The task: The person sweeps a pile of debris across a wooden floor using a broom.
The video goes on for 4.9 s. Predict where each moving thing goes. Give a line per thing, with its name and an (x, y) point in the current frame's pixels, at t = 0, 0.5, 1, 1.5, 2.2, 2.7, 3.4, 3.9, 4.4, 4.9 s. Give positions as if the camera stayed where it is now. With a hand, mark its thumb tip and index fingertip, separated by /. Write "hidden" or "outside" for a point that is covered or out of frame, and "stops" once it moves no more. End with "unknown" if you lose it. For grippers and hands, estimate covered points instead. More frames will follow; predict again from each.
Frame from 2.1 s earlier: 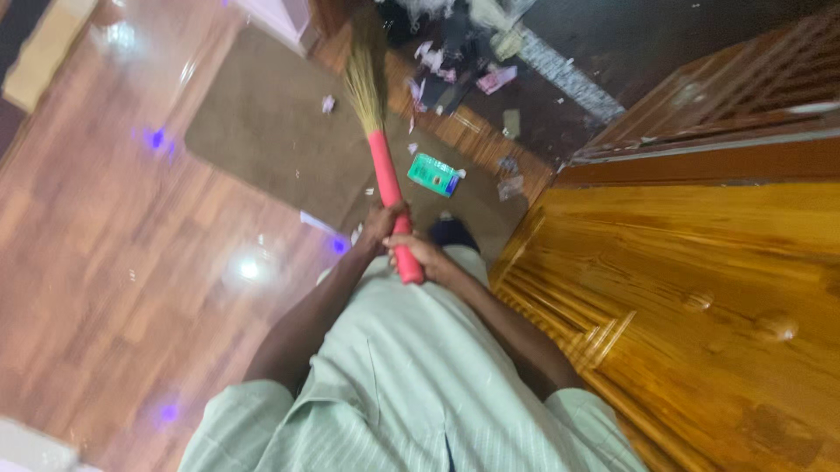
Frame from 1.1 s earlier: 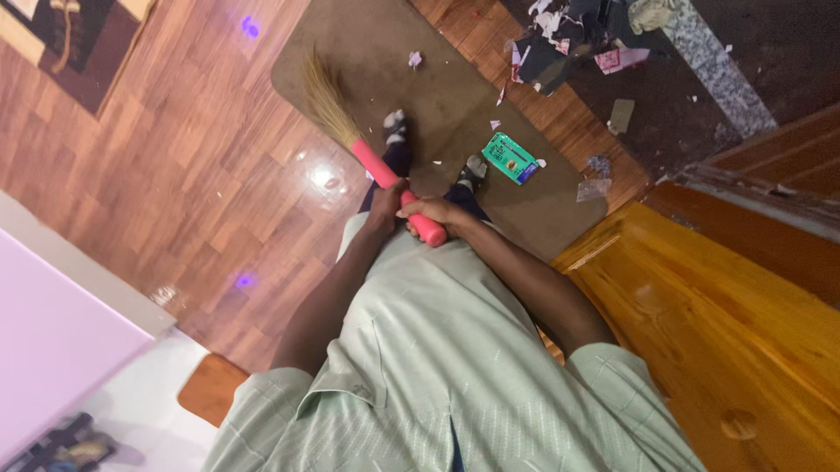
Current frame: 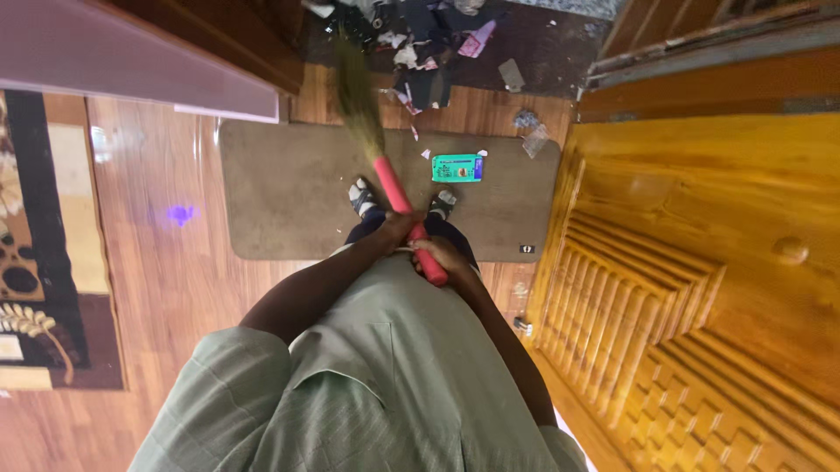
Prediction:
grass broom with pink handle: (382, 165) (443, 137) (445, 154) (461, 134) (425, 125) (417, 148) (404, 223) (467, 269) (457, 304) (433, 201)
left hand: (421, 212)/(408, 219) (462, 187)/(461, 193) (475, 182)/(474, 194) (479, 171)/(475, 180) (438, 182)/(430, 193) (427, 202)/(421, 207) (402, 255)/(391, 264) (434, 298)/(427, 294) (415, 313)/(405, 308) (410, 237)/(394, 237)
right hand: (414, 243)/(412, 248) (449, 215)/(450, 217) (465, 204)/(464, 203) (468, 183)/(462, 194) (420, 179)/(412, 193) (414, 203)/(403, 216) (389, 277)/(380, 285) (404, 321)/(402, 319) (396, 309)/(386, 307) (381, 228)/(373, 232)

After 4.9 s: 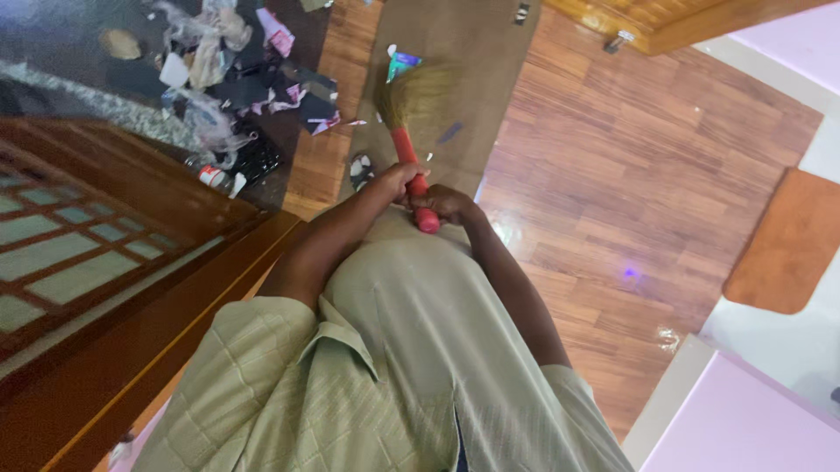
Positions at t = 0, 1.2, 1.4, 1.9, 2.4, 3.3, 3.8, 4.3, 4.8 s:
grass broom with pink handle: (402, 138) (397, 170) (368, 157) (393, 184) (378, 251) (401, 340) (409, 415) (421, 405) (426, 394)
left hand: (435, 169)/(431, 184) (451, 176)/(449, 188) (434, 164)/(434, 172) (430, 205)/(429, 213) (425, 253)/(423, 256) (434, 338)/(438, 335) (432, 398)/(446, 401) (439, 385)/(447, 382) (454, 377)/(460, 379)
right hand: (409, 202)/(413, 209) (448, 225)/(439, 225) (447, 221)/(437, 204) (428, 263)/(421, 248) (428, 305)/(422, 295) (434, 389)/(425, 378) (445, 448)/(441, 442) (457, 448)/(451, 443) (465, 446)/(458, 437)

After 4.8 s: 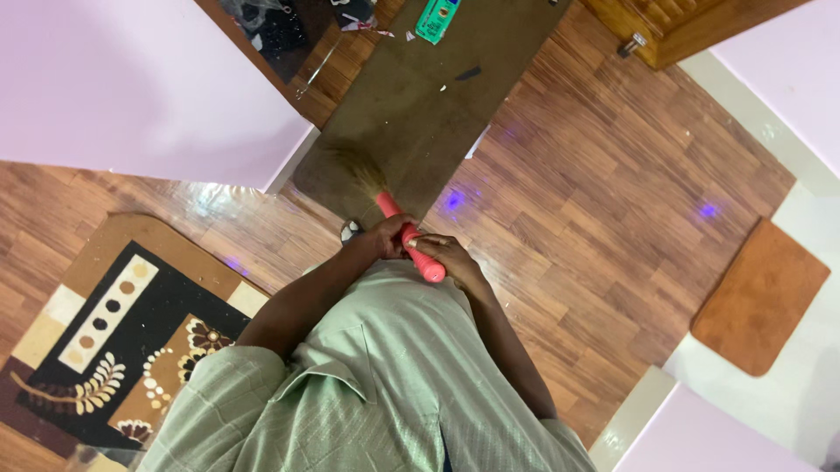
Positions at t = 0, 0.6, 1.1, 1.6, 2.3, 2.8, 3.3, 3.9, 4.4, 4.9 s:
grass broom with pink handle: (386, 203) (398, 146) (446, 28) outside (447, 2) outside outside outside (413, 16) (444, 13)
left hand: (418, 220)/(422, 232) (414, 194)/(414, 200) (447, 84)/(444, 95) (496, 59)/(486, 76) (443, 46)/(440, 53) (424, 23)/(423, 30) (475, 46)/(470, 48) (432, 32)/(429, 40) (427, 64)/(423, 72) (446, 57)/(442, 60)
right hand: (416, 243)/(409, 243) (388, 222)/(391, 211) (448, 94)/(443, 90) (503, 51)/(492, 54) (410, 36)/(426, 41) (431, 14)/(435, 3) (454, 22)/(477, 18) (439, 2)/outside (421, 54)/(435, 48) (425, 47)/(444, 42)

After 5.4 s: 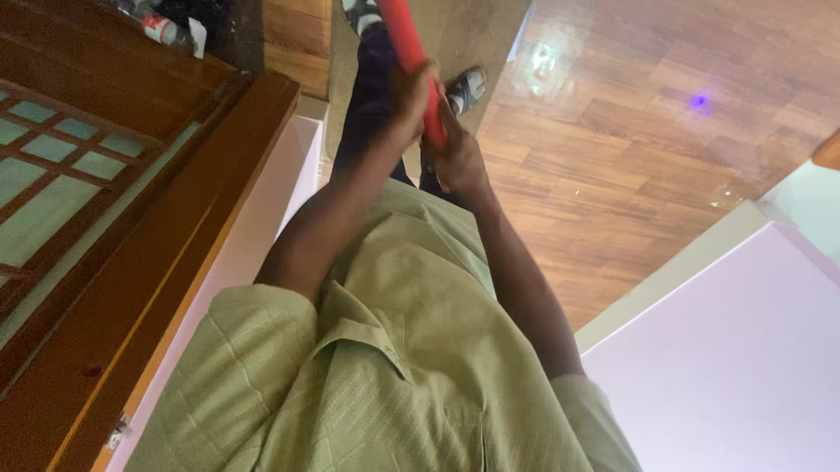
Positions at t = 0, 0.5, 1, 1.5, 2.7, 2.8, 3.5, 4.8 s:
grass broom with pink handle: (407, 39) (365, 41) (437, 40) (443, 39) (505, 44) (454, 42) outside outside
left hand: (434, 61)/(432, 70) (388, 56)/(388, 65) (448, 115)/(442, 110) (486, 128)/(477, 122) (495, 119)/(488, 124) (465, 105)/(459, 112) outside/(477, 13) outside
right hand: (430, 148)/(444, 96) (385, 126)/(399, 71) (411, 185)/(450, 145) (464, 211)/(479, 169) (453, 193)/(456, 179) (424, 172)/(428, 164) (388, 91)/(396, 62) outside

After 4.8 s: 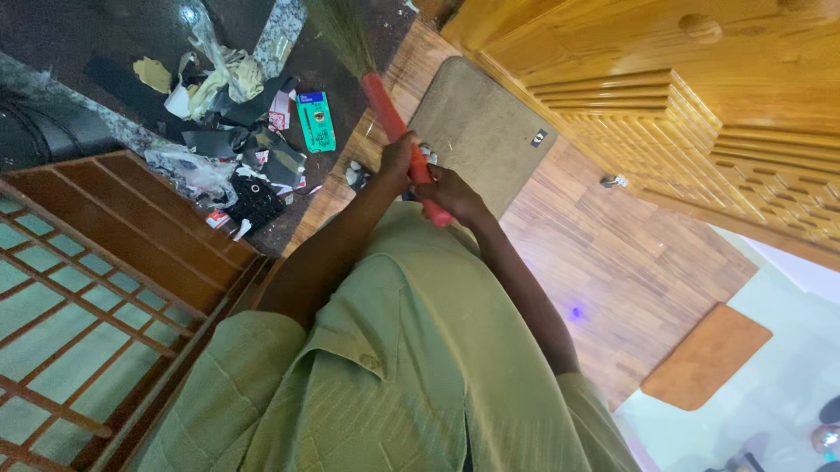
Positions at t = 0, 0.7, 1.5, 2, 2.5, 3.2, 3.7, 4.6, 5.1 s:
grass broom with pink handle: (375, 89) (330, 94) (364, 255) (400, 270) (437, 302) (436, 304) (415, 281) (388, 281) (303, 233)
left hand: (415, 135)/(417, 142) (388, 133)/(389, 136) (389, 216)/(391, 214) (415, 234)/(424, 226) (451, 262)/(464, 254) (443, 262)/(454, 256) (426, 246)/(437, 236) (402, 238)/(409, 229) (358, 196)/(368, 193)
right hand: (416, 190)/(412, 180) (389, 196)/(390, 178) (431, 228)/(413, 230) (446, 256)/(443, 259) (489, 295)/(483, 292) (481, 293)/(475, 289) (463, 275)/(455, 273) (427, 248)/(412, 240) (376, 258)/(354, 239)

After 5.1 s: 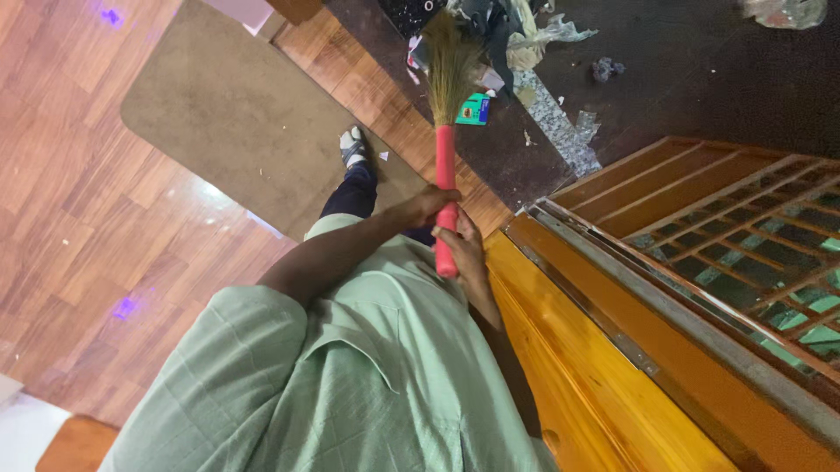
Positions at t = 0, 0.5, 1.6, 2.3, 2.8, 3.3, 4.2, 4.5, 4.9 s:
grass broom with pink handle: (445, 136) (430, 138) (433, 166) (446, 154) (444, 157) (457, 159) (431, 140) (449, 99) (475, 61)
left hand: (460, 196)/(456, 202) (463, 174)/(462, 179) (463, 177)/(466, 181) (464, 178)/(465, 183) (465, 177)/(466, 181) (476, 177)/(478, 181) (456, 162)/(457, 169) (475, 130)/(479, 143) (488, 120)/(487, 127)
right hand: (436, 230)/(445, 202) (459, 207)/(456, 195) (476, 227)/(467, 202) (467, 219)/(467, 189) (467, 221)/(464, 193) (481, 222)/(476, 194) (473, 208)/(465, 178) (478, 161)/(475, 141) (492, 133)/(496, 121)

